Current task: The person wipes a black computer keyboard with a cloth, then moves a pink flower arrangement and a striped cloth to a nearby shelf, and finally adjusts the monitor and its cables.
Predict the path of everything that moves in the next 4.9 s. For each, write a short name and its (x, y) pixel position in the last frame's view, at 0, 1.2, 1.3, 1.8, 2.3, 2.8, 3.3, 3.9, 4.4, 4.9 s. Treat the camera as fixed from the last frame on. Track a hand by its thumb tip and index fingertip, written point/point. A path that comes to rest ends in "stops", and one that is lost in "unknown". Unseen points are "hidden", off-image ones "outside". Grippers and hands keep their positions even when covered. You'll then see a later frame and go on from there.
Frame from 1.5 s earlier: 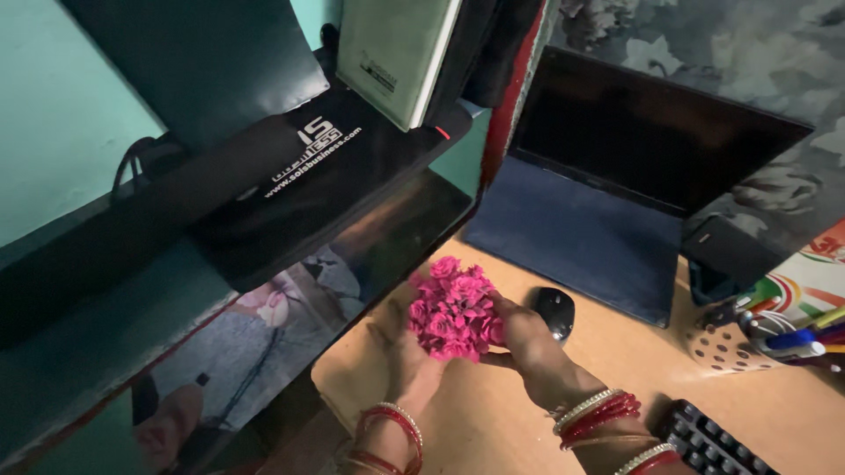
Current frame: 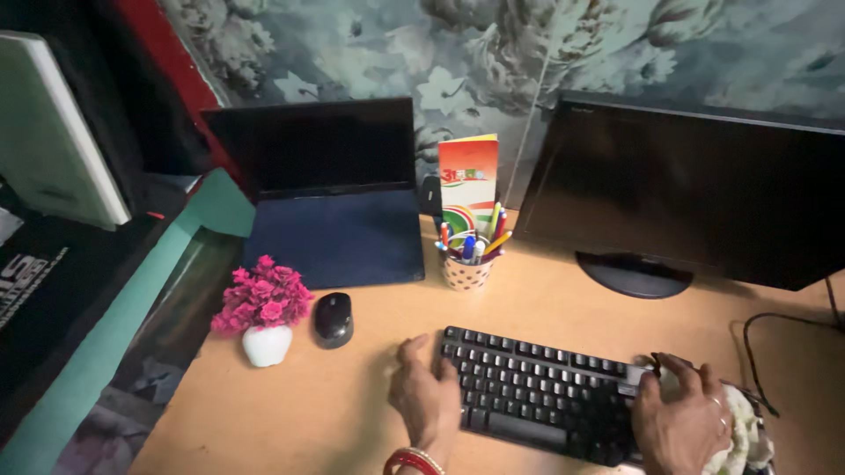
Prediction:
pink flowers in white pot: (264, 310) (247, 327) (244, 329) (201, 369) (222, 379) (200, 389) (207, 371) stops
black Dell keyboard: (574, 400) (408, 385) (408, 385) (408, 385) (408, 385) (408, 385) (408, 385) (408, 385) (625, 394) (629, 390)
white and green cloth: (739, 435) hidden hidden hidden hidden hidden hidden (678, 429) (680, 386) (702, 421)
left hand: (447, 362)/(428, 338) (250, 357)/(214, 336) (253, 369)/(213, 344) (228, 403)/(167, 366) (207, 427)/(163, 385) (175, 386)/(157, 355) (183, 375)/(97, 348) (456, 370)/(446, 338) (498, 352)/(474, 323) (640, 356)/(642, 337)
right hand: (643, 374)/(659, 356) (261, 324)/(291, 308) (248, 333)/(275, 325) (232, 398)/(231, 390) (277, 365)/(285, 368) (239, 356)/(242, 346) (297, 336)/(306, 324) (568, 356)/(578, 338) (678, 418)/(697, 377) (713, 448)/(726, 431)

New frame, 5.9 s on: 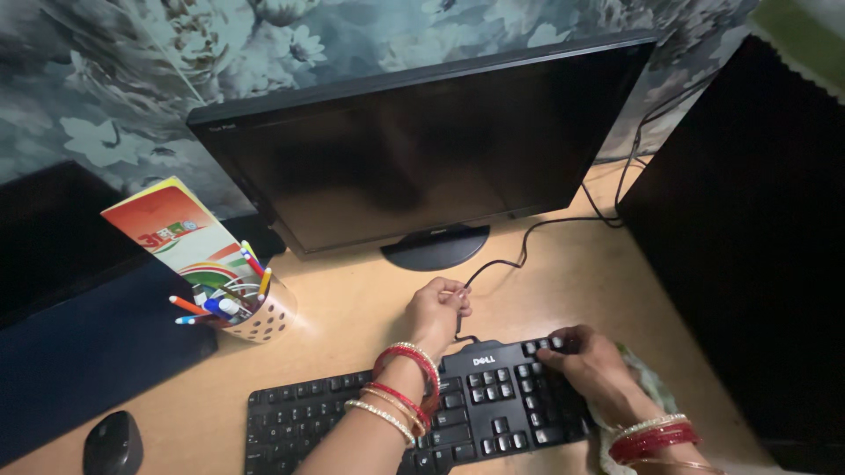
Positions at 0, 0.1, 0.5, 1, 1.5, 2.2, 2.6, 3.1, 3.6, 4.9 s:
black Dell keyboard: (429, 416) (429, 418) (412, 428) (408, 455) (491, 344) stops
black keyboard cable: (526, 240) (524, 242) (538, 259) (538, 259) (522, 240) (542, 237) (491, 246) (499, 235) (488, 242) (494, 244)
left hand: (464, 293)/(466, 292) (465, 297)/(462, 296) (415, 355)/(414, 354) (424, 381)/(420, 379) (471, 308)/(477, 308) (424, 283)/(422, 264) (424, 265)/(440, 257) (475, 266)/(485, 261) (448, 265)/(449, 260) (465, 260)/(432, 258)
right hand: (539, 351)/(553, 335) (540, 353)/(552, 337) (517, 354)/(525, 343) (533, 364)/(547, 361) (519, 305)/(524, 288) (479, 270)/(467, 268) (489, 251)/(491, 236) (530, 217)/(511, 217) (508, 229)/(502, 234) (510, 248)/(514, 227)

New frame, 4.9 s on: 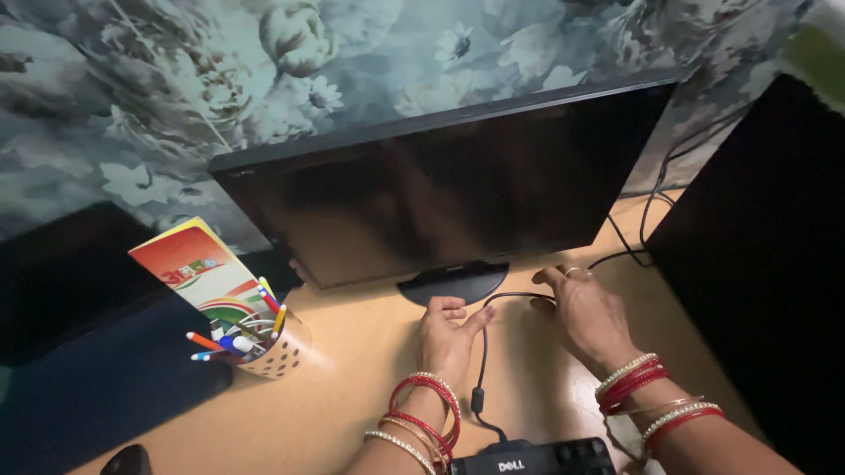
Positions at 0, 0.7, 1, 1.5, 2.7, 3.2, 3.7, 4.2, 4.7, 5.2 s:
black keyboard cable: (522, 294) (538, 319) (514, 297) (530, 297) (518, 279) (504, 280) (512, 268) (488, 302) stops
black computer monitor: (446, 191) (446, 191) (446, 191) (446, 191) (446, 191) (446, 191) (446, 191) (440, 201) (446, 205) (432, 203)
left hand: (492, 310)/(460, 306) (515, 358)/(482, 341) (495, 374)/(483, 341) (474, 370)/(474, 317) (504, 347)/(482, 298) (498, 345)/(480, 298) (501, 349)/(475, 299) (455, 287)/(441, 241) (398, 195)/(367, 148) (397, 161)/(372, 142)
right hand: (538, 300)/(542, 279) (546, 323)/(566, 296) (535, 320)/(532, 296) (506, 335)/(493, 298) (531, 275)/(548, 263) (525, 261)/(540, 255) (595, 224)/(615, 221) (595, 146)/(658, 142) (600, 141)/(676, 133) (576, 137)/(641, 104)

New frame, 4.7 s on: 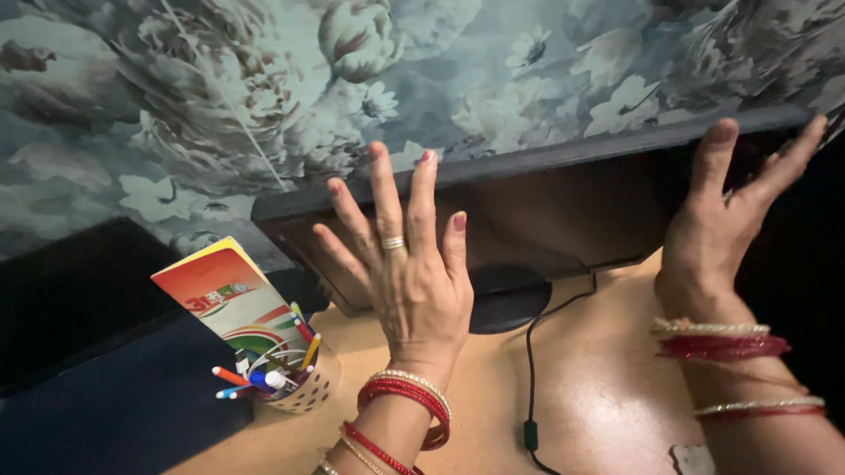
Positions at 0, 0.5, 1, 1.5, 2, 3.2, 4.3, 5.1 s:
black keyboard cable: (557, 306) (557, 306) (557, 306) (557, 306) (557, 306) (557, 306) (557, 306) (617, 321)
black computer monitor: (508, 218) (494, 217) (497, 232) (498, 227) (502, 226) (504, 224) (505, 221) (494, 201)
left hand: (460, 213)/(423, 156) (464, 173)/(430, 149) (482, 167)/(451, 164) (484, 146)/(451, 147) (489, 143)/(454, 143) (314, 174)/(265, 198) (368, 212)/(292, 203) (595, 336)/(601, 336)
right hand: (718, 139)/(818, 126) (687, 134)/(781, 89) (661, 132)/(648, 144) (671, 122)/(671, 127) (670, 114)/(672, 124) (699, 103)/(780, 96) (719, 119)/(764, 105) (656, 280)/(679, 267)

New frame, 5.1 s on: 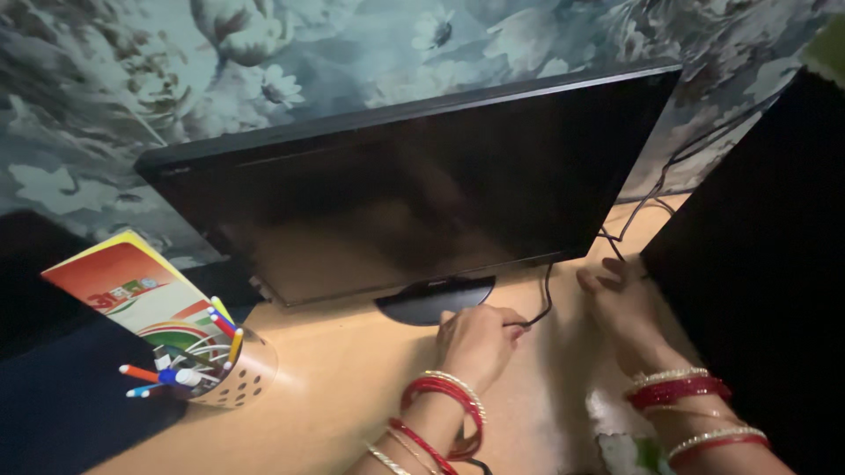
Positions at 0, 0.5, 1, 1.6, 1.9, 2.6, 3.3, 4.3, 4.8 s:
black keyboard cable: (541, 314) (538, 303) (538, 282) (590, 333) (606, 347) (602, 336) (578, 351) (520, 314) (519, 354)
left hand: (519, 329)/(527, 330) (503, 315)/(516, 323) (517, 290)/(507, 272) (581, 256)/(582, 258) (577, 301)/(564, 284) (568, 290)/(579, 309) (538, 321)/(542, 286) (552, 353)/(549, 369) (495, 338)/(515, 358)
right hand: (583, 275)/(606, 263) (610, 256)/(617, 259) (633, 278)/(619, 304) (631, 298)/(613, 312) (658, 327)/(674, 331) (614, 305)/(672, 270) (632, 294)/(719, 299) (523, 257)/(542, 245) (563, 340)/(545, 263)

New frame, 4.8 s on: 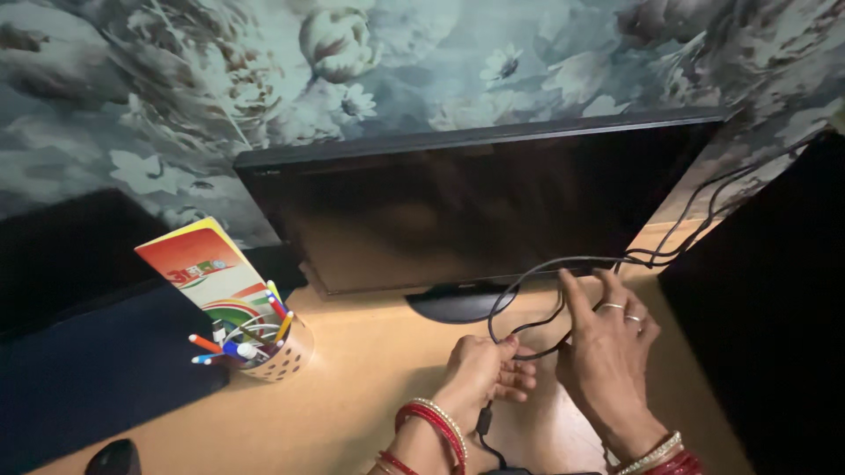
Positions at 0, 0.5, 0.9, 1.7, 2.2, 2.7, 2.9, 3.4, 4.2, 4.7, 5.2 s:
black Dell keyboard: (508, 471) (508, 471) (508, 471) (508, 471) (508, 471) (508, 471) (508, 471) (508, 471) (508, 471) outside outside
black keyboard cable: (535, 354) (548, 347) (554, 343) (548, 335) (528, 334) (552, 344) (549, 347) (533, 338) (525, 365) stops
left hand: (512, 337)/(530, 357) (546, 363)/(527, 375) (527, 335)/(515, 298) (514, 343)/(539, 319) (506, 368)/(540, 330) (516, 351)/(520, 322) (514, 343)/(519, 329) (527, 358)/(523, 341) (516, 411)/(502, 360) outside/(465, 422) outside
right hand: (578, 344)/(567, 270) (598, 327)/(584, 290) (610, 344)/(586, 297) (558, 325)/(573, 313) (544, 330)/(585, 308) (532, 332)/(586, 311) (529, 332)/(583, 310) (536, 341)/(550, 307) (542, 354)/(583, 328) (529, 413)/(570, 392) (525, 462)/(566, 439)

